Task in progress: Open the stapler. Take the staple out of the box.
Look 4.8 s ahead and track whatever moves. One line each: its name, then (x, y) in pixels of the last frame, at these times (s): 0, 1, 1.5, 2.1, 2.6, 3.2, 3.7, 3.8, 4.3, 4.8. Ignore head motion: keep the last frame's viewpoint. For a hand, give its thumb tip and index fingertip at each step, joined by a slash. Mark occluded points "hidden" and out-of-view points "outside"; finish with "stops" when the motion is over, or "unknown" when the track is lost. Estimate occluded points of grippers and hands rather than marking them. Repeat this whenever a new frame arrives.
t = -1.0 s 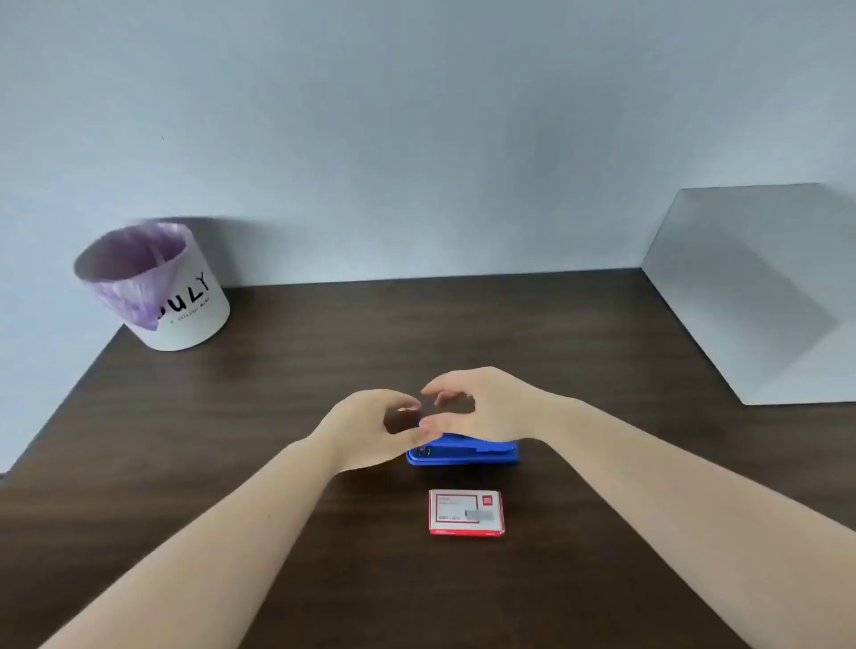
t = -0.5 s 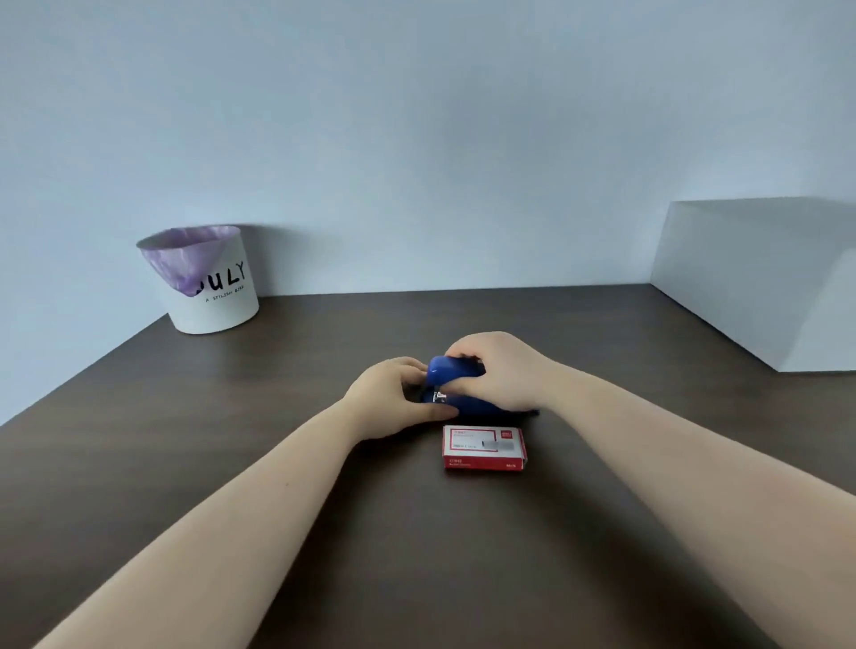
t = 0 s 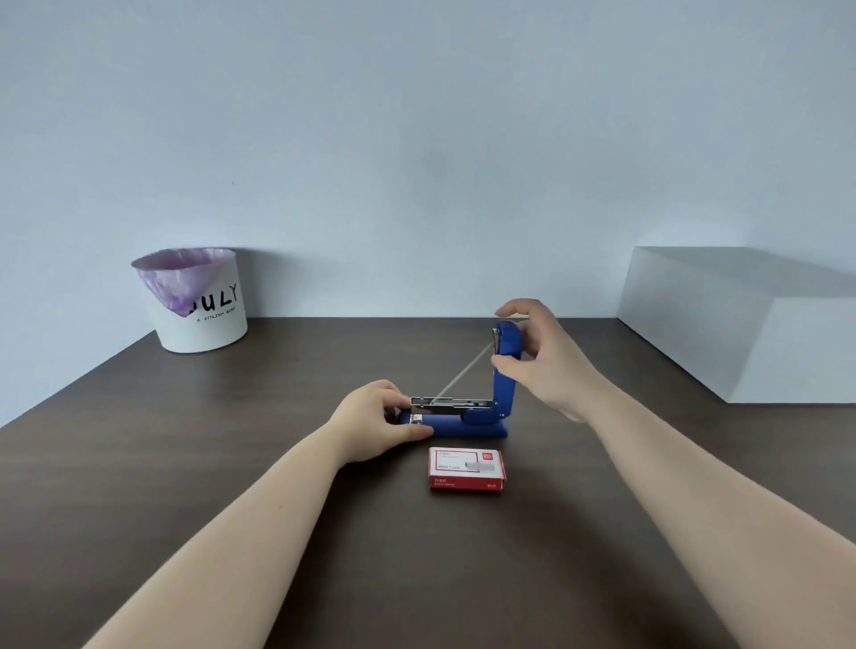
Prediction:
red and white staple box: (467, 468) (467, 468) (466, 468) (457, 463) (447, 447) (451, 451) (452, 450) (449, 451) (452, 456) (452, 459)
silver strip of staples: hidden hidden hidden (493, 462) (487, 445) (489, 450) (512, 419) (503, 423) (484, 427) (481, 397)
left hand: (431, 431)/(418, 418) (424, 411)/(401, 364) (453, 493)/(447, 450) (434, 482)/(426, 450) (430, 471)/(414, 438) (431, 475)/(416, 443) (429, 475)/(417, 444) (432, 476)/(419, 444) (438, 478)/(432, 444) (433, 450)/(424, 430)
right hand: (496, 361)/(494, 323) (531, 412)/(532, 385) (492, 501)/(479, 454) (527, 482)/(526, 461) (503, 447)/(496, 443) (493, 452)/(500, 452) (521, 428)/(525, 431) (512, 434)/(515, 434) (493, 437)/(496, 435) (497, 389)/(490, 399)

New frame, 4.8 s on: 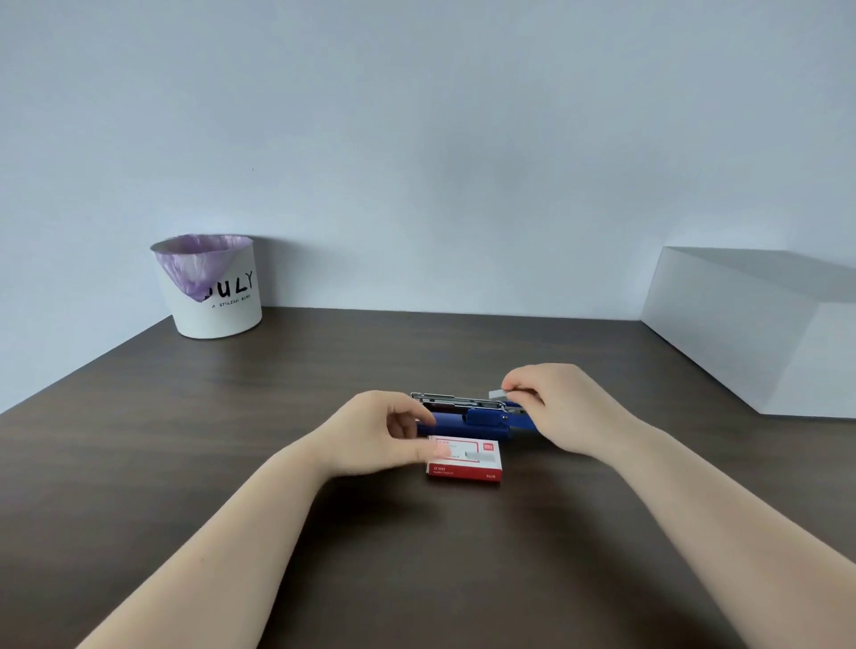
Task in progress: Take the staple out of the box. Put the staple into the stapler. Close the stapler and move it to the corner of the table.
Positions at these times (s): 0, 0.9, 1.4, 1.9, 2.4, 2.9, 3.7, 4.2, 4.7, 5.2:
blue stapler: (475, 416) (475, 416) (475, 416) (475, 416) (475, 416) (475, 416) (453, 407) (462, 405) (595, 377) (660, 339)
silver strip of staples: (498, 395) (483, 401) (479, 403) (454, 400) hidden hidden hidden hidden hidden hidden
left hand: (446, 448)/(437, 426) (399, 408)/(417, 390) (415, 427)/(418, 399) (417, 427)/(419, 401) (416, 428)/(419, 404) (415, 428)/(419, 406) (415, 427)/(421, 402) (404, 399)/(405, 388) (488, 339)/(490, 346) (594, 353)/(591, 358)
right hand: (514, 387)/(506, 397) (497, 390)/(491, 402) (503, 393)/(494, 406) (480, 396)/(463, 403) (470, 394)/(454, 380) (548, 413)/(556, 398) (464, 400)/(459, 368) (479, 400)/(482, 395) (608, 380)/(622, 389) (678, 346)/(676, 353)

